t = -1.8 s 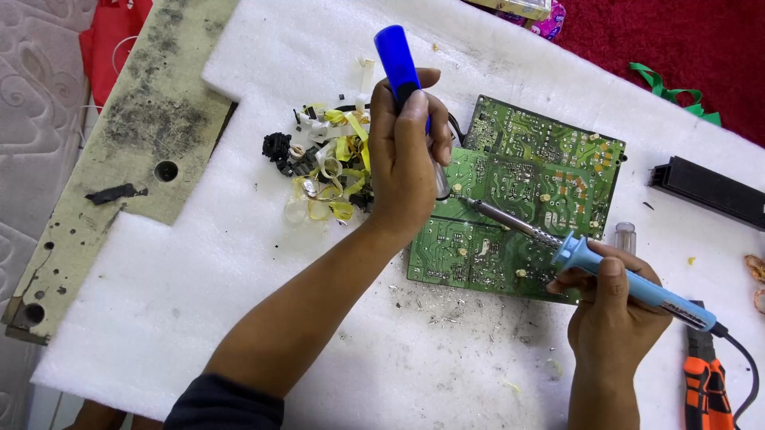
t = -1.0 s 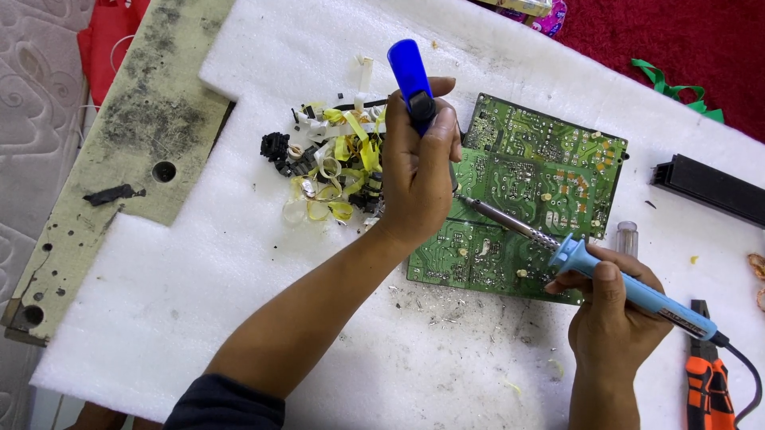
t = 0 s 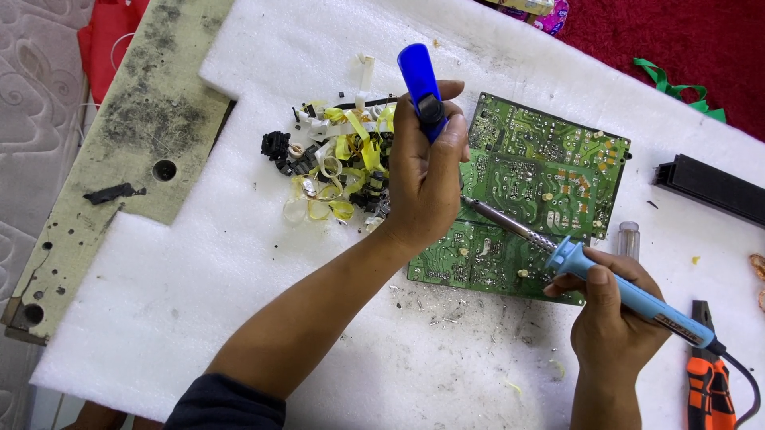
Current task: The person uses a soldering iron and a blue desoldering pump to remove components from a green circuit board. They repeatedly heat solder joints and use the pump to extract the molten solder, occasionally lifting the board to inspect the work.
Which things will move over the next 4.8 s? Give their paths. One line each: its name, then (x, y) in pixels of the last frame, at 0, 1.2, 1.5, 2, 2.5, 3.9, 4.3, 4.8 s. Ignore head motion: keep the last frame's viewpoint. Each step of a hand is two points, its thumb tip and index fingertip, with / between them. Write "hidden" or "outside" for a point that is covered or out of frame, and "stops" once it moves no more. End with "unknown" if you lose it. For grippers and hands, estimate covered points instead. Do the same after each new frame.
blue desoldering pump: (433, 115) (439, 117) (439, 117) (439, 116) (442, 119) (436, 106) (420, 102) (401, 92)
light blue soldering iron: (583, 265) (565, 276) (567, 277) (569, 274) (577, 266) (601, 262) (588, 261) (583, 262)
left hand: (454, 124)/(459, 103) (465, 130)/(465, 110) (465, 127)/(467, 107) (466, 129)/(467, 105) (469, 131)/(470, 101) (428, 103)/(469, 112) (429, 101)/(439, 78) (418, 93)/(429, 73)
right hand: (594, 266)/(588, 254) (561, 275)/(568, 265) (565, 271)/(573, 263) (566, 276)/(575, 260) (585, 263)/(583, 254) (627, 262)/(617, 258) (607, 260)/(605, 257) (600, 263)/(597, 257)

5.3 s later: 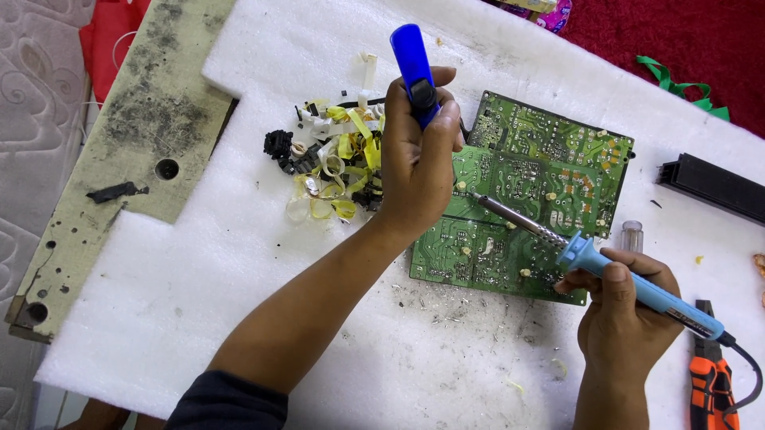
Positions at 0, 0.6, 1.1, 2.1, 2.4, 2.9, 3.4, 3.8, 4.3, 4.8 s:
blue desoldering pump: (424, 100) (433, 106) (436, 108) (441, 110) (447, 113) (477, 122) (434, 129) (439, 121) (461, 123) (485, 119)
light blue soldering iron: (593, 260) (587, 262) (587, 264) (584, 267) (582, 268) (655, 275) (708, 280) (639, 273) (607, 268) (604, 270)
left hand: (447, 109)/(451, 83) (458, 119)/(461, 91) (461, 122)/(462, 91) (468, 124)/(468, 91) (470, 128)/(475, 93) (501, 143)/(499, 101) (419, 95)/(458, 151) (446, 104)/(462, 75) (485, 136)/(494, 112) (504, 137)/(509, 82)
right hand: (614, 261)/(611, 257) (605, 261)/(603, 257) (601, 265)/(604, 260) (596, 272)/(601, 265) (589, 270)/(596, 267) (684, 275)/(675, 283) outside/(721, 278) (690, 262)/(648, 263) (643, 259)/(621, 260) (643, 259)/(616, 264)

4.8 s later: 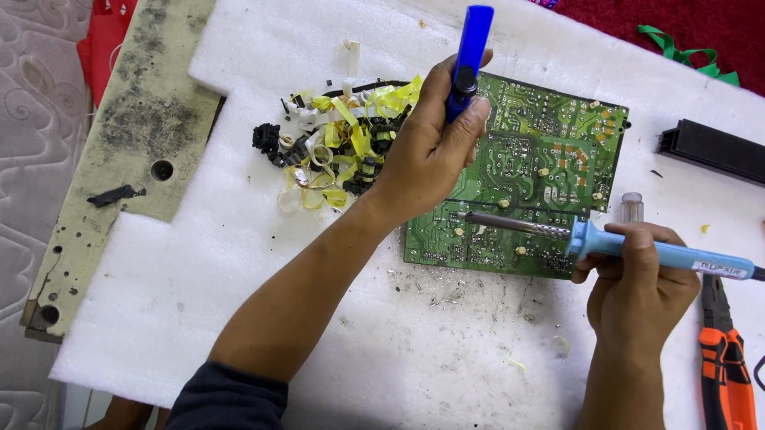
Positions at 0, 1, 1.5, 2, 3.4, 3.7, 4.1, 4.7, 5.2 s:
blue desoldering pump: (463, 93) (469, 98) (450, 86) (356, 139) (370, 145) (372, 146) (377, 149) (398, 161) (354, 163)
light blue soldering iron: (598, 241) (581, 248) (581, 199) (578, 192) (574, 189) (573, 190) (572, 195) (613, 192) (729, 195)
left hand: (482, 110)/(484, 53) (494, 119)/(494, 64) (482, 109)/(472, 45) (383, 141)/(361, 96) (398, 153)/(386, 109) (401, 154)/(390, 113) (405, 158)/(394, 117) (423, 174)/(424, 135) (304, 161)/(388, 192)
right hand: (636, 227)/(610, 234) (612, 239)/(598, 243) (609, 174)/(590, 190) (602, 170)/(591, 182) (601, 165)/(588, 178) (593, 169)/(583, 181) (590, 175)/(585, 185) (636, 174)/(629, 186) (761, 224)/(744, 197)

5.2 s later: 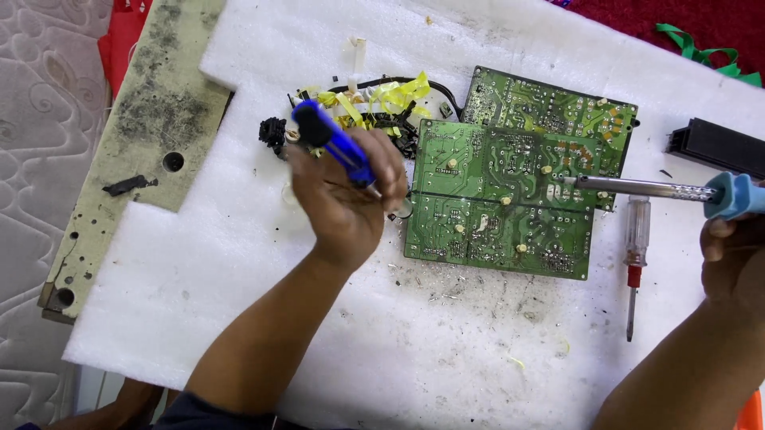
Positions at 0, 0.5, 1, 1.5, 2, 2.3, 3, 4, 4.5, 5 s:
blue desoldering pump: (349, 155) (357, 147) (372, 154) (376, 155) (378, 154) (377, 154) (377, 155) (385, 158) (417, 170) (333, 164)
light blue soldering iron: (741, 197) (659, 214) (592, 225) (561, 265) (560, 257) (560, 256) (523, 306) (554, 292) (611, 294) (634, 281)
left hand: (300, 153)/(383, 184) (360, 138)/(375, 114) (390, 161)/(395, 134) (399, 166)/(400, 137) (402, 168)/(405, 136) (402, 169)/(405, 136) (401, 171)/(404, 138) (410, 174)/(412, 141) (438, 188)/(440, 146) (289, 142)/(364, 196)
right hand: outside/(758, 199) (701, 195)/(689, 206) (631, 203)/(619, 216) (587, 256)/(600, 257) (588, 244)/(599, 252) (589, 246)/(601, 251) (515, 341)/(528, 314) (558, 338)/(560, 290) (623, 336)/(631, 287) (663, 300)/(668, 269)

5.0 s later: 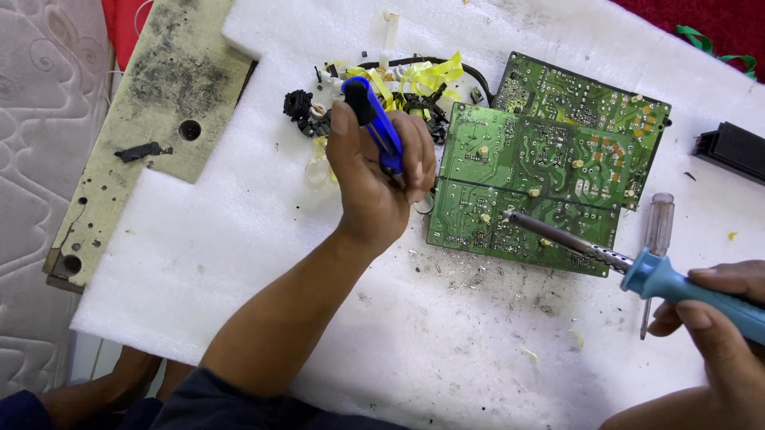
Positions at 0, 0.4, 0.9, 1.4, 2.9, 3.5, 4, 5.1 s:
blue desoldering pump: (385, 140) (390, 128) (408, 126) (421, 118) (436, 126) (438, 129) (440, 128) (466, 136)
light blue soldering iron: (662, 281) (598, 295) (565, 326) (560, 319) (538, 325) (526, 329) (531, 327) (576, 335)
left hand: (343, 112)/(412, 176) (398, 120)/(413, 97) (423, 125)/(435, 105) (440, 125)/(447, 115) (458, 136)/(465, 108) (460, 141)/(468, 109) (463, 142)/(466, 114) (488, 156)/(493, 132)
right hand: (693, 301)/(699, 271) (622, 307)/(620, 295) (586, 341)/(587, 325) (579, 332)/(577, 314) (538, 337)/(550, 326) (520, 343)/(535, 329) (525, 340)/(542, 326) (582, 346)/(590, 332)

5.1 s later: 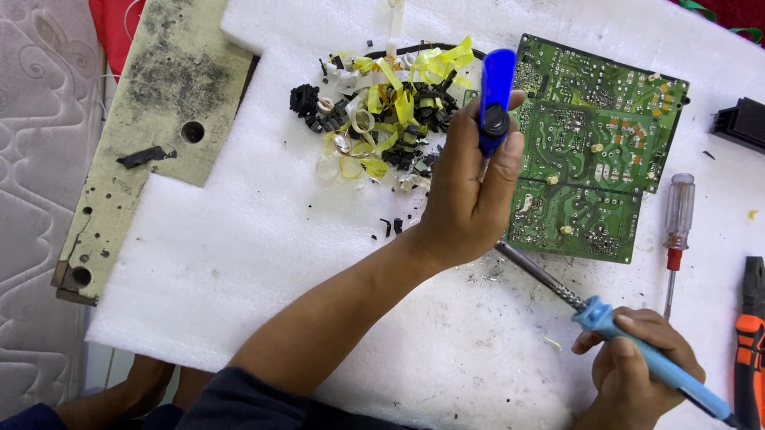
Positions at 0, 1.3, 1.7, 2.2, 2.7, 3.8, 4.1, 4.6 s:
blue desoldering pump: (493, 124) (448, 115) (455, 116) (462, 117) (466, 116) (473, 118) (488, 123) (470, 104)
light blue soldering iron: (605, 322) (588, 314) (588, 314) (586, 310) (590, 304) (587, 303) (604, 310) (611, 310)
left hand: (517, 144)/(520, 119) (457, 112)/(482, 96) (469, 117)/(491, 99) (479, 121)/(499, 102) (484, 121)/(502, 99) (501, 136)/(499, 90) (513, 142)/(515, 94) (474, 112)/(509, 108)
right hand: (612, 333)/(619, 318) (596, 334)/(602, 313) (598, 333)/(605, 313) (593, 324)/(597, 303) (599, 317)/(601, 299) (593, 321)/(600, 301) (614, 321)/(620, 305) (628, 322)/(625, 305)

